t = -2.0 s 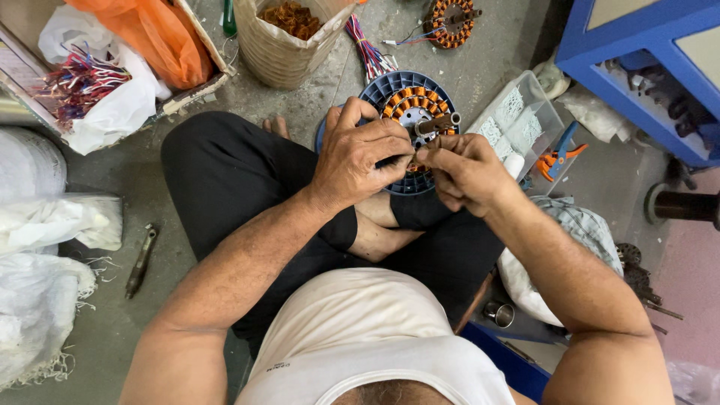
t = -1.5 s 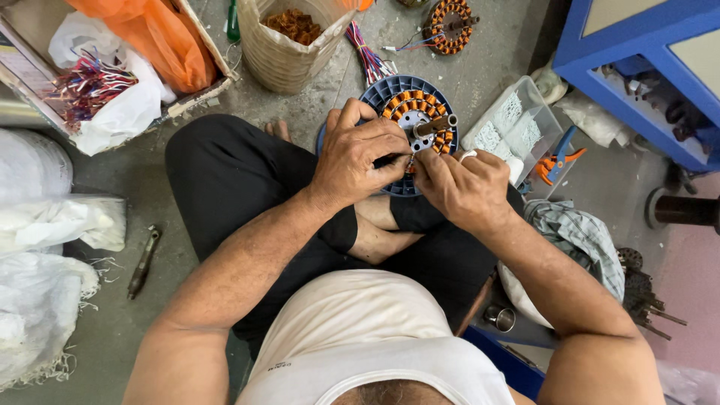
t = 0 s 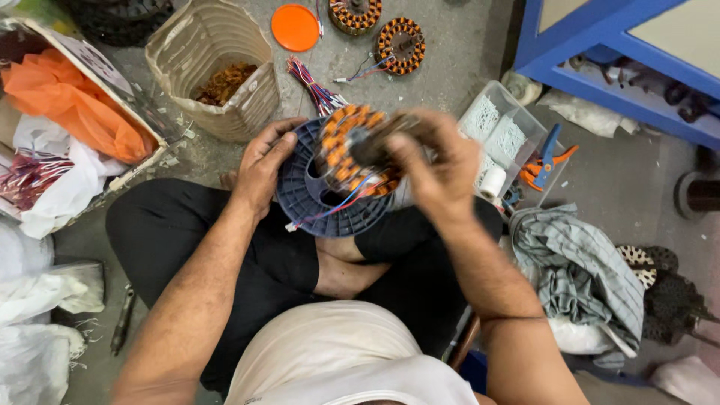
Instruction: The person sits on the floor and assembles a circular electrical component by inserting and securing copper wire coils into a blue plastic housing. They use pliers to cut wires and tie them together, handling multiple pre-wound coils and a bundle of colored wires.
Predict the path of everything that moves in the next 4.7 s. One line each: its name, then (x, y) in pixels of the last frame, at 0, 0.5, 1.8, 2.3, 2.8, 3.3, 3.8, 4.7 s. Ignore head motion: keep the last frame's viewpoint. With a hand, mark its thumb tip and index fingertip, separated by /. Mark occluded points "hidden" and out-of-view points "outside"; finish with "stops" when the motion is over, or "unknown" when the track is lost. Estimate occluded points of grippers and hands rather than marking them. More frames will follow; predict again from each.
copper-wound stator with colored leads: (360, 150) outside outside stops
copper-wound stator with short white leads: hidden hidden outside outside outside (331, 181) (358, 189) (358, 163)
left hand: (293, 137)/(304, 125) (292, 134)/(309, 130) (299, 133)/(318, 133) (303, 131)/(320, 132) (292, 113)/(315, 120) (292, 122)/(314, 119) (319, 177)/(323, 156) (362, 189)/(357, 173)
right hand: (389, 139)/(400, 114) outside unknown

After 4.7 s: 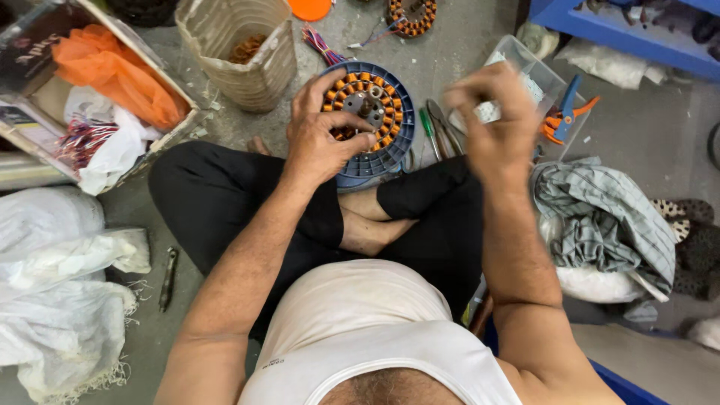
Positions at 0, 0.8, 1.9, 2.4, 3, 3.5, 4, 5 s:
bundle of red, blue and white wires: (323, 47) (323, 47) (424, 72) (444, 134) (430, 135) (430, 135) (422, 141) (421, 126)
left hand: (371, 144)/(365, 127) (264, 74)/(265, 75) (381, 162)/(369, 144) (433, 115)/(446, 116) (409, 113)/(427, 119) (412, 112)/(426, 115) (409, 118)/(420, 123) (436, 147)/(456, 148)
right hand: (448, 91)/(457, 93) (394, 91)/(394, 82) (441, 108)/(450, 100) (454, 179)/(465, 157) (454, 181)/(464, 178) (436, 176)/(444, 168) (448, 180)/(453, 183) (426, 220)/(422, 210)

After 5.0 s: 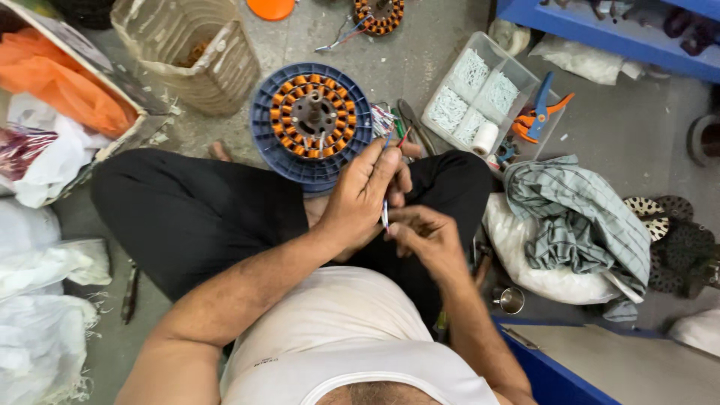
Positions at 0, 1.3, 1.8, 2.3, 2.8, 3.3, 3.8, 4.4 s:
small set of colored lead wires: (387, 194) (339, 217) (344, 198) (348, 197) (357, 198) stops
left hand: (395, 153)/(418, 153) (361, 228)/(340, 212) (336, 208)/(345, 209) (350, 211)/(344, 204) (356, 215)/(354, 210) stops
right hand: (397, 226)/(393, 216) (360, 202)/(358, 200) (369, 187)/(359, 181) (364, 200)/(361, 187) (366, 198)/(367, 196) stops

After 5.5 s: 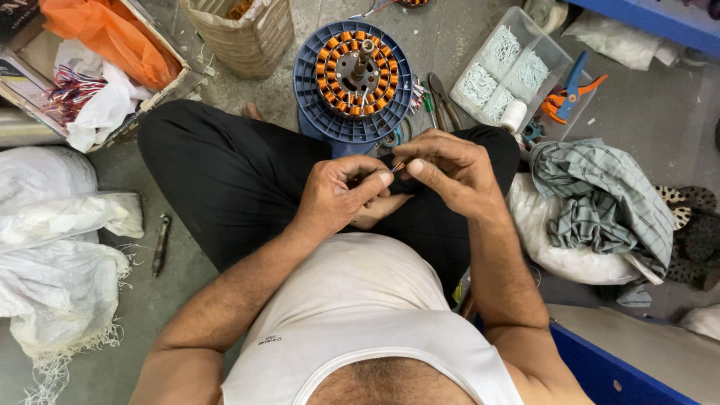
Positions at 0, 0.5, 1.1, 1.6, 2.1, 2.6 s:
small set of colored lead wires: (393, 170) (389, 173) (379, 167) (352, 172) (347, 170) (340, 167)
left hand: (387, 178)/(390, 175) (388, 180)/(387, 177) (382, 172)/(380, 168) (367, 168)/(366, 162) (358, 166)/(361, 159) (355, 164)/(356, 156)
right hand: (413, 164)/(400, 147) (402, 171)/(397, 142) (390, 164)/(397, 126) (427, 132)/(432, 119) (393, 113)/(405, 107) (389, 123)/(396, 107)

